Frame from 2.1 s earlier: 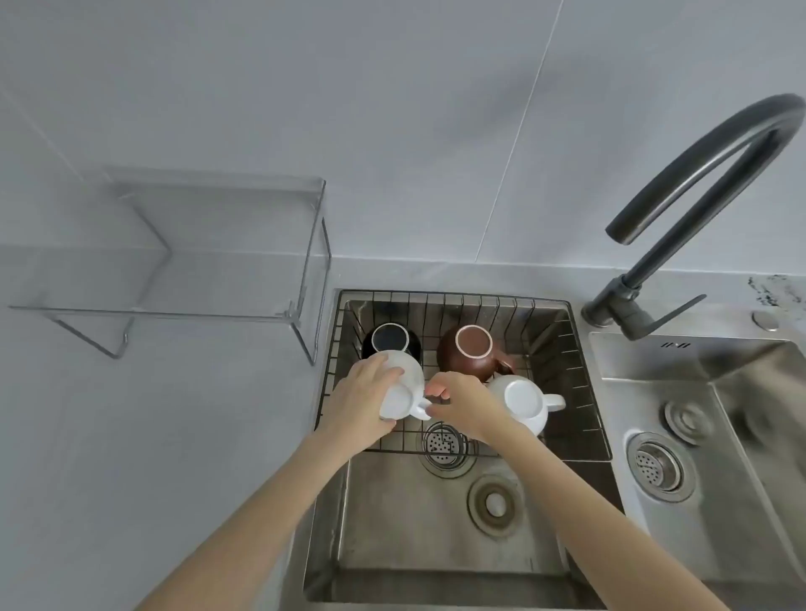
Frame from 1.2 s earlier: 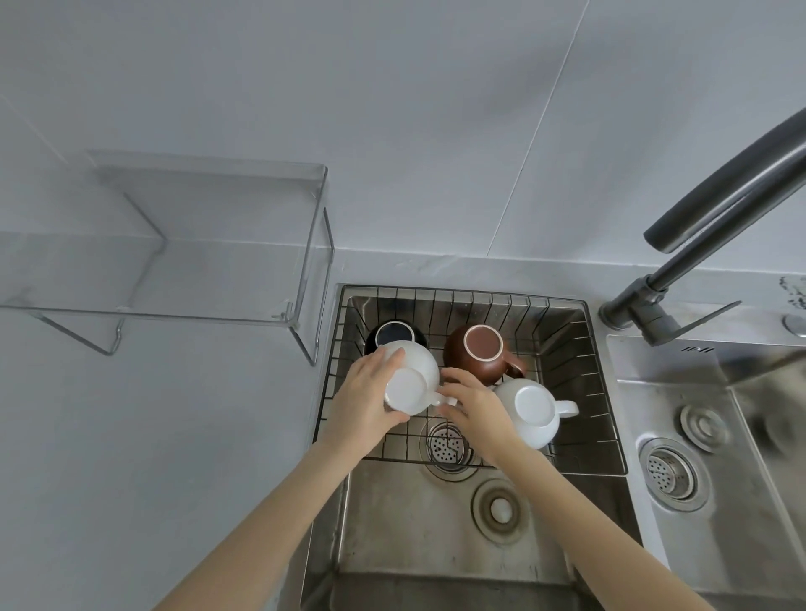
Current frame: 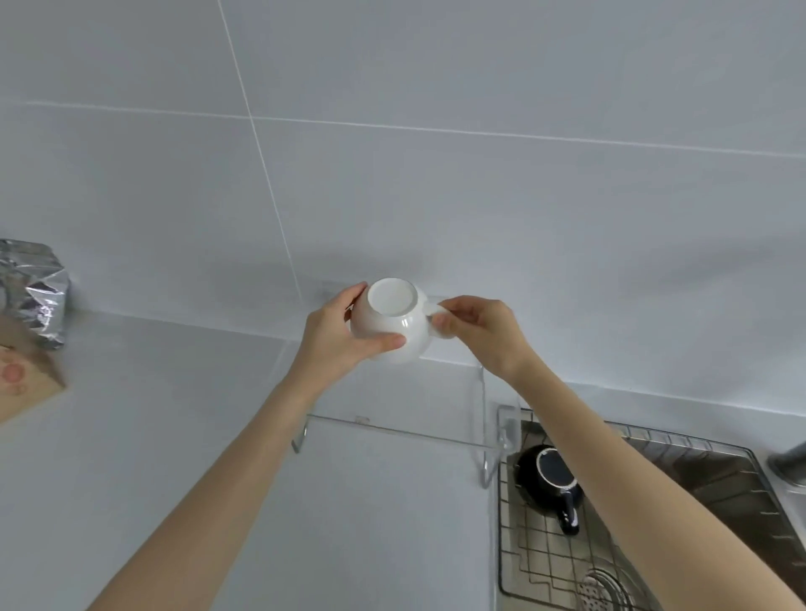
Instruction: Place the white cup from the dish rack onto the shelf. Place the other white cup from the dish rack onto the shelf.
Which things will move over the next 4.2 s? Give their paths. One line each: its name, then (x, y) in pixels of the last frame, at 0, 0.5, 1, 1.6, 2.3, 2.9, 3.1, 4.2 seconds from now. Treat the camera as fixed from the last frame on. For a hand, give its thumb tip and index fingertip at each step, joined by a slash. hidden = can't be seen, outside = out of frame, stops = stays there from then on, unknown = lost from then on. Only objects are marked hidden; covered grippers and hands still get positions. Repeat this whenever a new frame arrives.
white cup: (393, 320) (347, 309) stops
white cup: (709, 568) (709, 568) (709, 568) (709, 568) (709, 568) (711, 576) (710, 575) (584, 447)
left hand: (408, 342)/(376, 287) (352, 318)/(338, 282) (352, 319)/(342, 287) (400, 336)/(384, 286) (681, 574)/(658, 524) outside/(703, 539) outside/(699, 537) (612, 497)/(576, 395)
right hand: (434, 317)/(431, 317) (377, 303)/(374, 303) (374, 306)/(371, 307) (418, 303)/(418, 286) (764, 568)/(737, 543) (776, 603)/(742, 559) (779, 602)/(746, 564) (662, 452)/(643, 430)

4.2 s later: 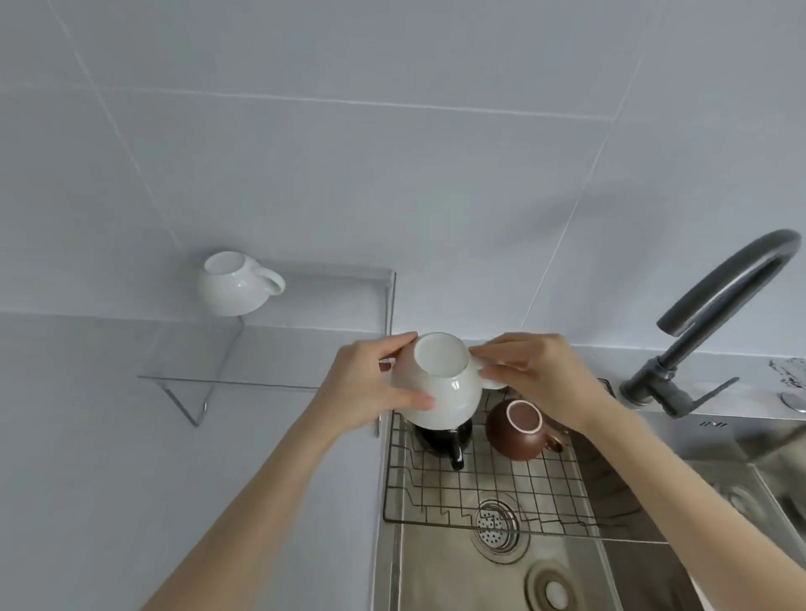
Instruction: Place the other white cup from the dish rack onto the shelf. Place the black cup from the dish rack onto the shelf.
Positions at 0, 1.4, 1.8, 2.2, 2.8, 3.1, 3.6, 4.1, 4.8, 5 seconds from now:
white cup: (437, 380) (212, 338) (211, 338) stops
black cup: (443, 435) (443, 435) (443, 435) (443, 435) (443, 435) (445, 423) (442, 431) (447, 430) (469, 405) (469, 371)
left hand: (435, 411)/(419, 333) (185, 356)/(194, 298) (182, 357)/(195, 299) (185, 358)/(194, 296) (442, 383)/(443, 349) (450, 427)/(447, 390) (438, 437)/(442, 387) (451, 441)/(442, 387) (479, 434)/(460, 366) (481, 406)/(457, 330)
right hand: (480, 370)/(466, 354) (226, 331)/(225, 324) (223, 331)/(226, 327) (237, 336)/(226, 313) (473, 348)/(459, 339) (480, 406)/(478, 393) (452, 449)/(455, 450) (457, 445)/(466, 455) (503, 405)/(498, 404) (511, 374)/(504, 373)

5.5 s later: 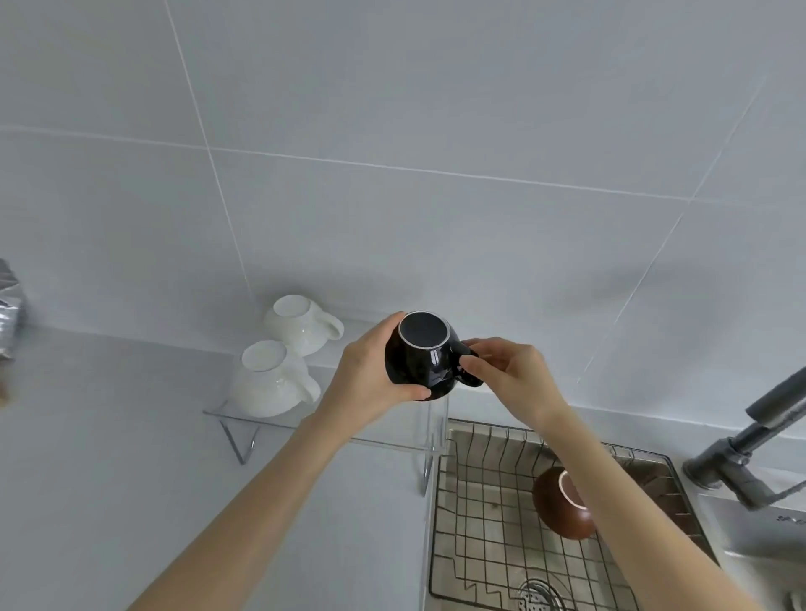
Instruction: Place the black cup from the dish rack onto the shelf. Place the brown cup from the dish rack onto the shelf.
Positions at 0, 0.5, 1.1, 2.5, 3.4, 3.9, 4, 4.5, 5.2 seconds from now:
black cup: (423, 357) (392, 335) (388, 339) (380, 338) stops
brown cup: (565, 501) (565, 501) (565, 501) (565, 501) (566, 501) (567, 502) (568, 500) (567, 428) (397, 378)
left hand: (429, 397)/(414, 318) (397, 359)/(377, 305) (396, 361)/(368, 312) (571, 445)/(567, 408) (579, 534)/(552, 465) (582, 533)/(552, 467) (585, 532)/(553, 464) (594, 470)/(551, 392) (402, 417)/(387, 346)
right hand: (465, 360)/(458, 358) (421, 329)/(414, 325) (417, 330)/(411, 325) (594, 419)/(583, 409) (605, 519)/(601, 501) (605, 518)/(600, 504) (607, 516)/(602, 499) (618, 443)/(614, 425) (438, 384)/(434, 369)

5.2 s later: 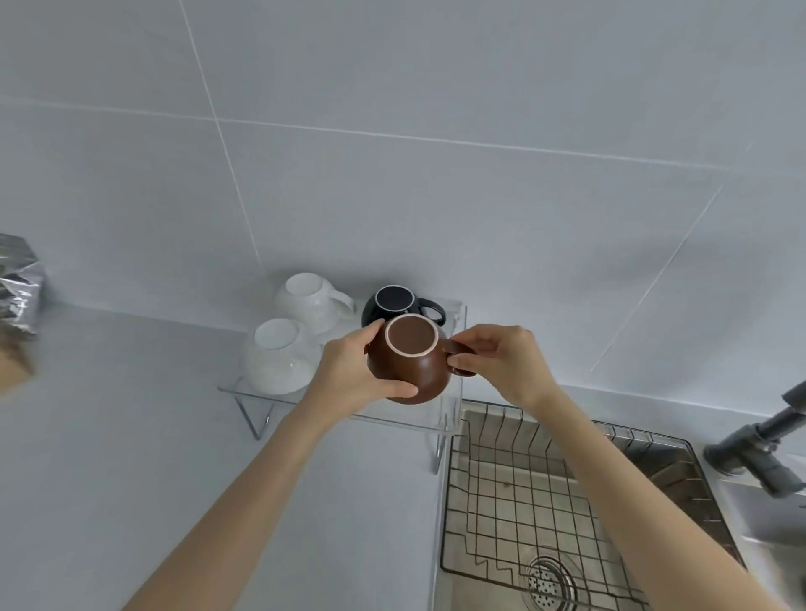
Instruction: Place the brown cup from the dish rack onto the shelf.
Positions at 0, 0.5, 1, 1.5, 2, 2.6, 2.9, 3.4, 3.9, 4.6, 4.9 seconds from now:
brown cup: (411, 358) (381, 371) (383, 375) stops
left hand: (416, 396)/(401, 325) (380, 403)/(377, 348) (381, 408)/(372, 360) (382, 406)/(376, 359) (404, 322)/(385, 282) (402, 327)/(396, 303) (403, 327)/(397, 302) (404, 326)/(391, 284) (343, 333)/(343, 303) (265, 382)/(274, 320) (270, 385)/(268, 319)
right hand: (453, 365)/(449, 349) (417, 381)/(413, 366) (416, 383)/(414, 367) (416, 380)/(415, 364) (441, 317)/(440, 299) (441, 319)/(438, 317) (443, 321)/(438, 320) (441, 324)/(435, 317) (356, 318)/(354, 298) (315, 361)/(322, 353) (319, 355)/(320, 348)

